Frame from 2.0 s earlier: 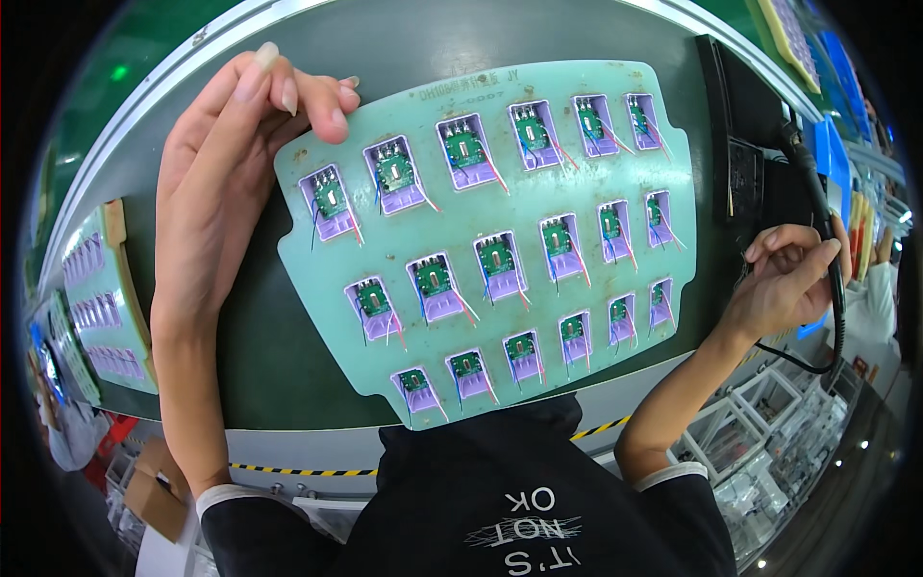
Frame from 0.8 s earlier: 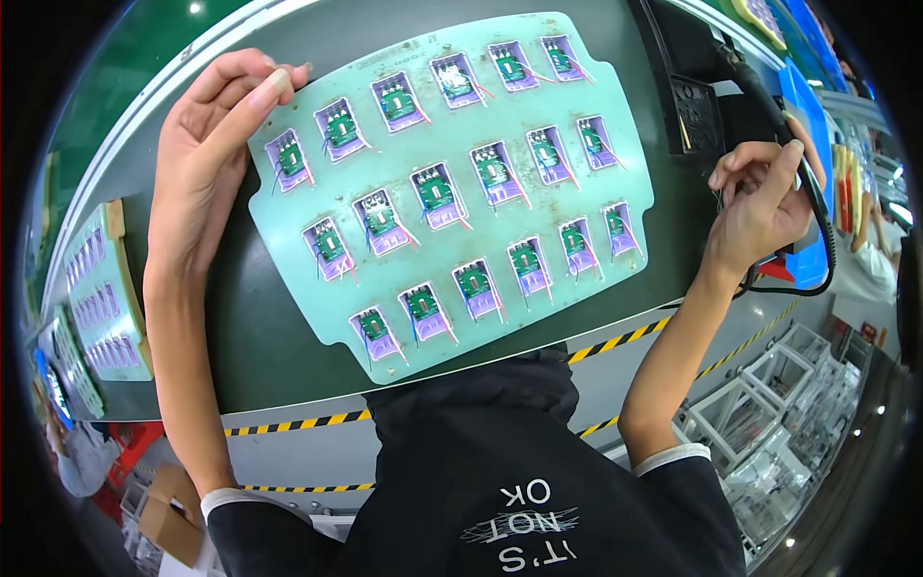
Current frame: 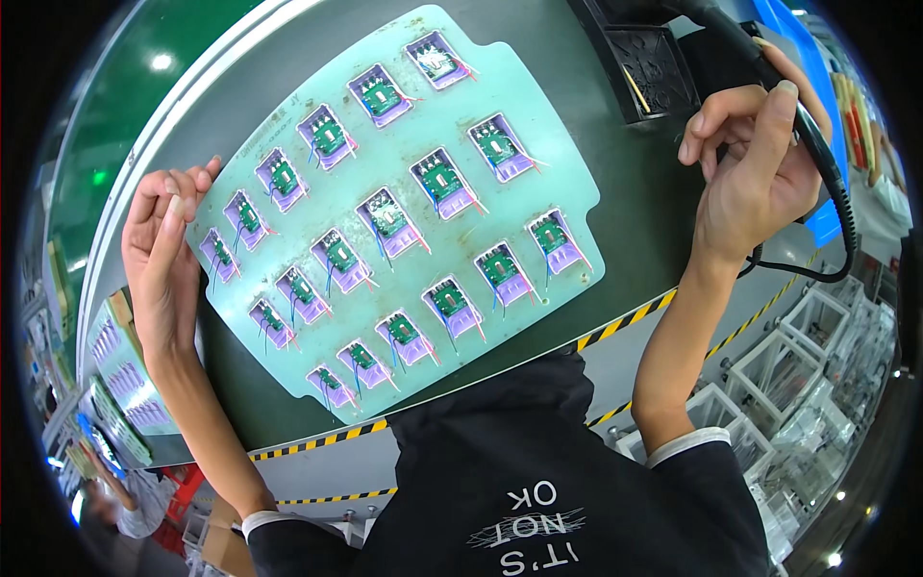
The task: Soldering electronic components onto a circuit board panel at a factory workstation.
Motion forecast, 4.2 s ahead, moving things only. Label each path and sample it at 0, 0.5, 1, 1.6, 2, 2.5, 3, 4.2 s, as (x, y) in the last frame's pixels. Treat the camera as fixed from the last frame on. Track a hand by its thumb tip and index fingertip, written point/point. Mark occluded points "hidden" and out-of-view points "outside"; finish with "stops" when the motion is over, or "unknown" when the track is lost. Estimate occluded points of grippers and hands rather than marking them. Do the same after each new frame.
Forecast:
mint green cover plate with cutouts: (387, 224) (388, 224) (395, 222) (402, 221) (412, 235) (410, 234) (415, 237) (391, 217)
black soldering iron: (772, 79) (769, 81) (762, 76) (753, 63) (746, 61) (745, 57) (749, 72) (748, 98)
left hand: (184, 203)/(181, 184) (172, 201)/(176, 186) (142, 194)/(163, 218) (135, 185)/(152, 226) (139, 185)/(149, 233) (94, 234)/(130, 231) (186, 331)/(224, 290) (252, 274)/(275, 247)
right hand: (790, 90)/(753, 41) (796, 98)/(757, 50) (801, 106)/(759, 52) (815, 123)/(778, 67) (819, 130)/(781, 77) (822, 127)/(784, 75) (815, 136)/(786, 90) (746, 111)/(739, 77)

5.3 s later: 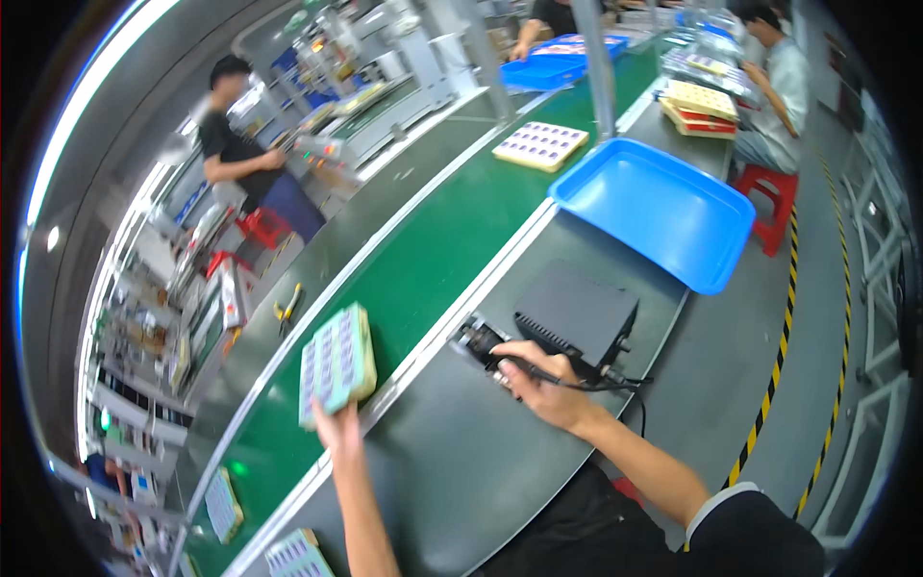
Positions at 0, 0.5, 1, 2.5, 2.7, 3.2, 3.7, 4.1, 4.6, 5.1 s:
mint green cover plate with cutouts: (332, 365) (349, 343) (333, 329) outside outside stops
yellow tray of purple circuit modules: (348, 368) (356, 348) (362, 341) stops
mint green fixture with red base and purple circuit modules: (297, 557) (297, 557) (297, 557) (297, 557) (297, 557) (311, 567) (385, 520) (427, 497) (449, 482) (478, 473)
black soldering iron: (531, 369) (546, 361) (541, 352) (527, 320) (545, 320) (540, 345) (531, 343) (520, 347) stops
left hand: (319, 390)/(326, 374) (351, 369)/(372, 364) (332, 339)/(344, 342) outside outside (276, 576)/(291, 575) (328, 523)/(338, 523) (388, 451)/(397, 450) (373, 451)/(373, 443) (492, 541)/(437, 542)
right hand: (515, 366)/(506, 350) (526, 363)/(519, 347) (529, 351)/(519, 340) (547, 322)/(536, 307) (554, 323)/(541, 307) (537, 349)/(525, 335) (535, 345)/(524, 330) (527, 348)/(516, 334) stops

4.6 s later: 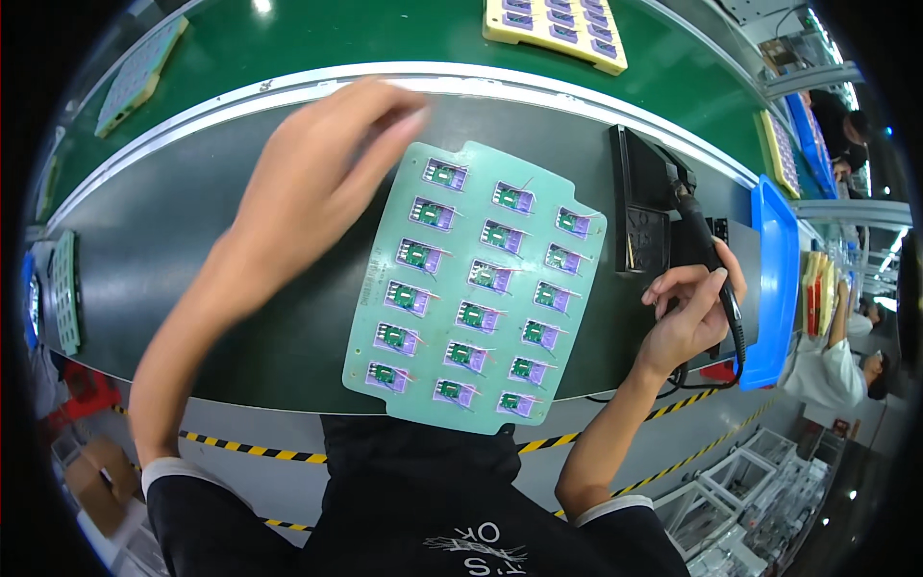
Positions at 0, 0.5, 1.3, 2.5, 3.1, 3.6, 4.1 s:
mint green fixture with red base and purple circuit modules: (479, 288) (479, 283) (393, 287) (407, 303) (400, 296) stops
black soldering iron: (705, 245) (708, 242) (709, 262) (729, 256) (721, 246) stops
left hand: (408, 128)/(414, 115) (435, 402)/(344, 335) (283, 318)/(289, 215) (285, 314)/(320, 205) (293, 304)/(317, 202) (283, 302)/(303, 197) (276, 303)/(298, 196)
right hand: (726, 274)/(718, 242) (722, 268)/(718, 238) (714, 270)/(714, 244) (747, 283)/(741, 256) (742, 284)/(740, 253) stops

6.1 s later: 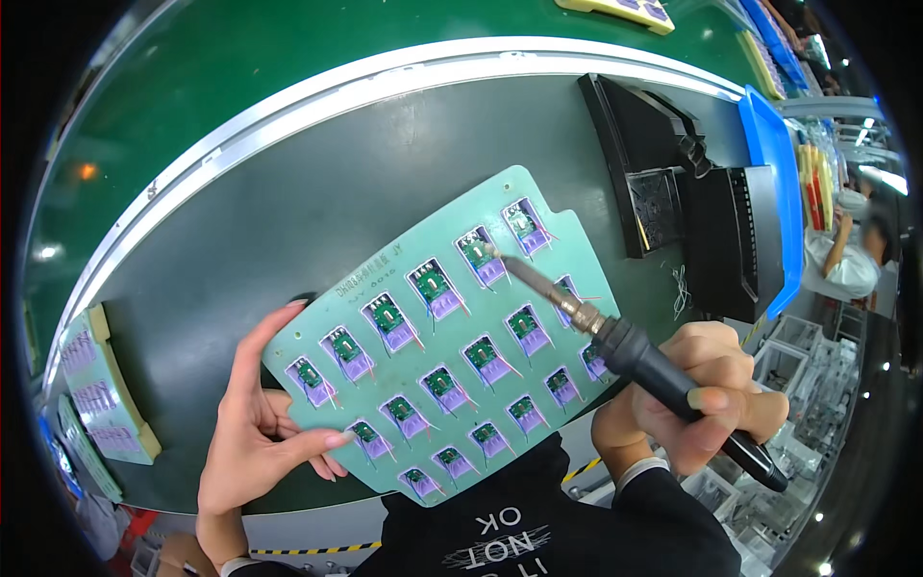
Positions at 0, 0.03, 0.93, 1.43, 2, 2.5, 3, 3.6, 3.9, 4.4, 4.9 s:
black soldering iron: (635, 358) (633, 351) (607, 329) (599, 330) (667, 340) (712, 296) (669, 307) (708, 310) (705, 310) (706, 300) (708, 295)
left hand: (338, 433)/(288, 309) (340, 431)/(290, 308) (344, 432)/(285, 308) (339, 433)/(282, 309) (334, 433)/(278, 310) (326, 433)/(269, 314) (328, 433)/(267, 314) (330, 423)/(270, 302) (331, 420)/(274, 301) (334, 417)/(281, 297) (339, 419)/(287, 298)
right hand: (698, 429)/(709, 395) (702, 423)/(714, 389) (665, 397)/(670, 362) (656, 397)/(658, 365) (734, 438)/(740, 383) (778, 360)/(766, 340) (744, 394)/(742, 350) (755, 370)/(752, 348) (755, 367)/(746, 351) (758, 361)/(741, 345) (760, 355)/(742, 339)

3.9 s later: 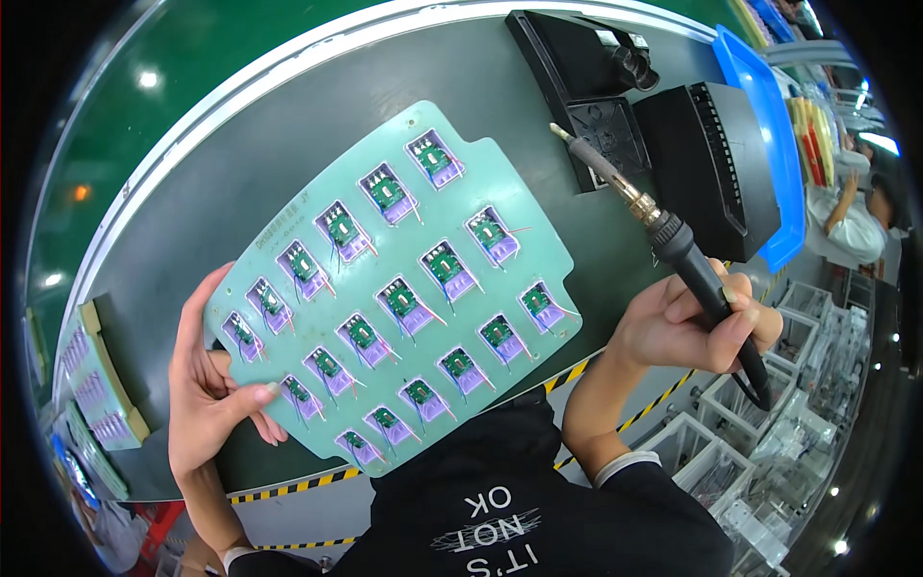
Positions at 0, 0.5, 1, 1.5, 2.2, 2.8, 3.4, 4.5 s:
mint green fixture with red base and purple circuit modules: (392, 303) (397, 302) (390, 307) (381, 316) (369, 322) (375, 322) (372, 324) (391, 294)
black soldering iron: (678, 248) (677, 236) (680, 231) (687, 218) (690, 213) (688, 214) (687, 211) (682, 223)
right hand: (749, 317)/(736, 299) (751, 309)/(730, 291) (754, 302)/(731, 284) (761, 289)/(731, 288) (759, 283)/(735, 275) (760, 285)/(729, 281) (761, 282)/(731, 281) (753, 297)/(735, 281)

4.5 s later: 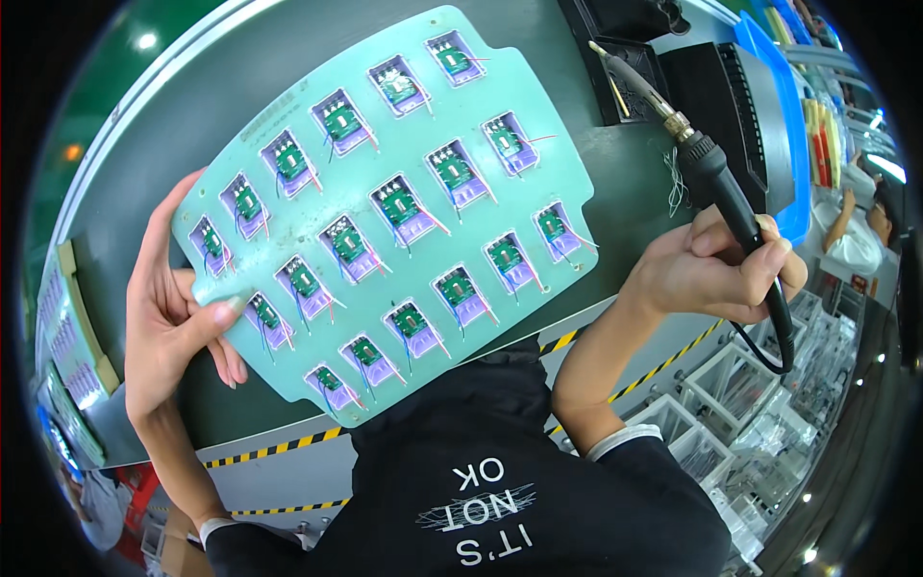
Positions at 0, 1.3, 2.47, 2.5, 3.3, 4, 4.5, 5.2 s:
mint green fixture with red base and purple circuit modules: (382, 219) (394, 225) (358, 229) (355, 232) (350, 240) (392, 221) (373, 227) (336, 232)
black soldering iron: (707, 166) (708, 188) (712, 165) (708, 163) (704, 151) (693, 167) (692, 164) (711, 168)
left hand: (235, 292)/(202, 181) (249, 310)/(208, 182) (246, 305)/(218, 183) (246, 306)/(218, 185) (227, 280)/(223, 183) (248, 280)/(229, 197) (251, 276)/(260, 210) (261, 318)/(254, 214)
right hand: (779, 249)/(758, 234) (778, 259)/(752, 247) (783, 237)/(755, 240) (781, 235)/(754, 239) (780, 221)/(753, 225) (761, 219)/(740, 225) (759, 216)/(738, 224) (781, 234)/(750, 226)

